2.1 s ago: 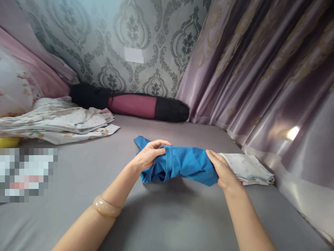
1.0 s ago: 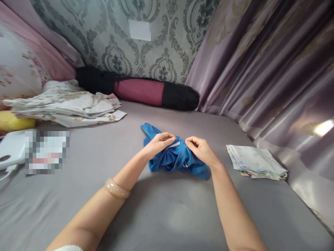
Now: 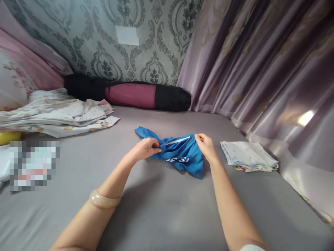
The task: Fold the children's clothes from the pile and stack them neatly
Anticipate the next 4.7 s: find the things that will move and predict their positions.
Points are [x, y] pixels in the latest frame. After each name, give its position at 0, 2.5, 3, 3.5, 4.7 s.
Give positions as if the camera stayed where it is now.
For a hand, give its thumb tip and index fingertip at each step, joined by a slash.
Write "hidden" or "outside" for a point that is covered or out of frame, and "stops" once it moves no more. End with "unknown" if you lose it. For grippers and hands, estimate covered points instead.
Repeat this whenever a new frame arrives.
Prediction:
blue Pepsi T-shirt: [176, 151] [172, 90] [156, 100] [165, 102] hidden
left hand: [162, 151]/[159, 151] [128, 44]/[127, 47] [113, 21]/[115, 23] unknown
right hand: [195, 134]/[194, 138] [207, 61]/[207, 63] [211, 49]/[209, 52] [205, 63]/[200, 67] unknown

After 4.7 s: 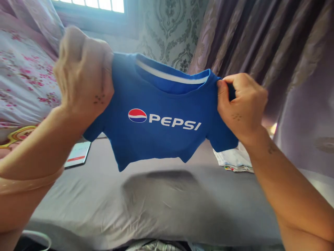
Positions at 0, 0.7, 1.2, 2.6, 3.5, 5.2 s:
blue Pepsi T-shirt: [159, 122] [159, 163] [159, 166] [159, 162] stops
left hand: [111, 59]/[110, 53] [147, 119]/[146, 120] [149, 127]/[148, 129] [155, 131]/[154, 132] [146, 129]/[142, 133] [137, 133]/[134, 133]
right hand: [222, 80]/[217, 85] [184, 125]/[184, 127] [179, 131]/[179, 134] [173, 133]/[172, 133] [183, 134]/[184, 138] [190, 140]/[193, 141]

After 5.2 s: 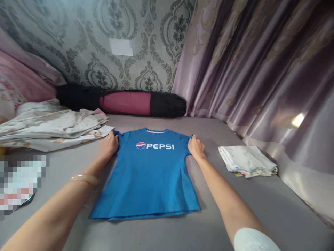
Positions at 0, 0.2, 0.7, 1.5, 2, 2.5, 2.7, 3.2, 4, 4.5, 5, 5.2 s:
left hand: [119, 136]/[115, 136] [114, 141]/[108, 142] [109, 187]/[103, 190] [110, 194]/[106, 187] [148, 167]/[147, 155] [141, 157]/[137, 152] [150, 150]/[148, 143] [149, 135]/[146, 129] [152, 201]/[154, 174] [126, 188]/[128, 170] [136, 162]/[133, 164] [155, 154]/[155, 156]
right hand: [191, 138]/[193, 139] [191, 141]/[193, 144] [189, 185]/[197, 195] [193, 192]/[201, 198] [163, 170]/[167, 156] [169, 159]/[174, 151] [161, 151]/[165, 143] [165, 134]/[170, 130] [160, 192]/[158, 173] [173, 205]/[167, 185] [190, 200]/[181, 198] [197, 177]/[191, 179]

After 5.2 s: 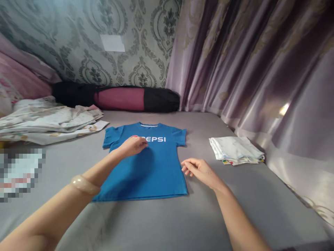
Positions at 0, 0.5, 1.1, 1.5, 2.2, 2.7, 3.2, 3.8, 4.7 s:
left hand: [147, 145]/[147, 147] [180, 137]/[182, 139] [184, 136]/[184, 134] [178, 127]/[178, 129] [158, 128]/[155, 128] [157, 135]/[158, 128] [156, 136]/[158, 127] [156, 137]/[157, 127] [162, 139]/[164, 135]
right hand: [184, 163]/[180, 166] [184, 169]/[184, 177] [180, 178]/[183, 182] [182, 178]/[185, 181] [174, 186]/[170, 181] [171, 167]/[166, 159] [164, 149]/[165, 141] [164, 130]/[165, 126] [168, 124]/[165, 125]

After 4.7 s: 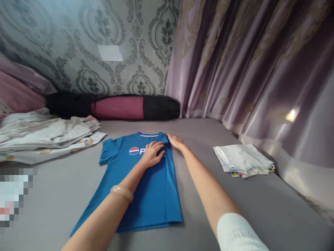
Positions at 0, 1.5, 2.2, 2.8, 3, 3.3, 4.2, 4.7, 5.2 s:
left hand: [164, 151]/[166, 146] [123, 191]/[124, 177] [120, 190]/[122, 180] [113, 186]/[116, 180] [106, 185]/[108, 178] [89, 185]/[93, 182] [87, 188]/[94, 190] [99, 189]/[99, 192] [106, 189]/[108, 191]
right hand: [169, 134]/[166, 134] [159, 154]/[162, 145] [156, 150]/[159, 149] [154, 140]/[160, 135] [154, 141]/[160, 135] [152, 139]/[156, 135] [98, 150]/[103, 146] [107, 146]/[105, 146] [124, 136]/[125, 132]

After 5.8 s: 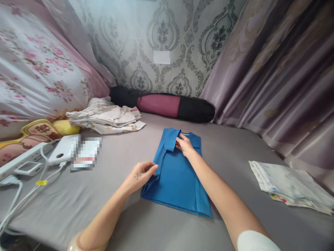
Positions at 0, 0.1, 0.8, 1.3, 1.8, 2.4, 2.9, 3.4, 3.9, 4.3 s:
left hand: [159, 166]/[157, 175] [156, 164]/[156, 171] [166, 178]/[165, 162] [166, 182]/[165, 162] [151, 156]/[151, 155] [149, 156]/[148, 156] [148, 156]/[148, 156] [148, 156]/[148, 156] stops
right hand: [176, 138]/[175, 135] [179, 139]/[178, 136] [159, 135]/[163, 131] [159, 136]/[163, 130] [181, 133]/[179, 133] [178, 135]/[179, 136] [167, 139]/[166, 137] [160, 138]/[163, 132] stops

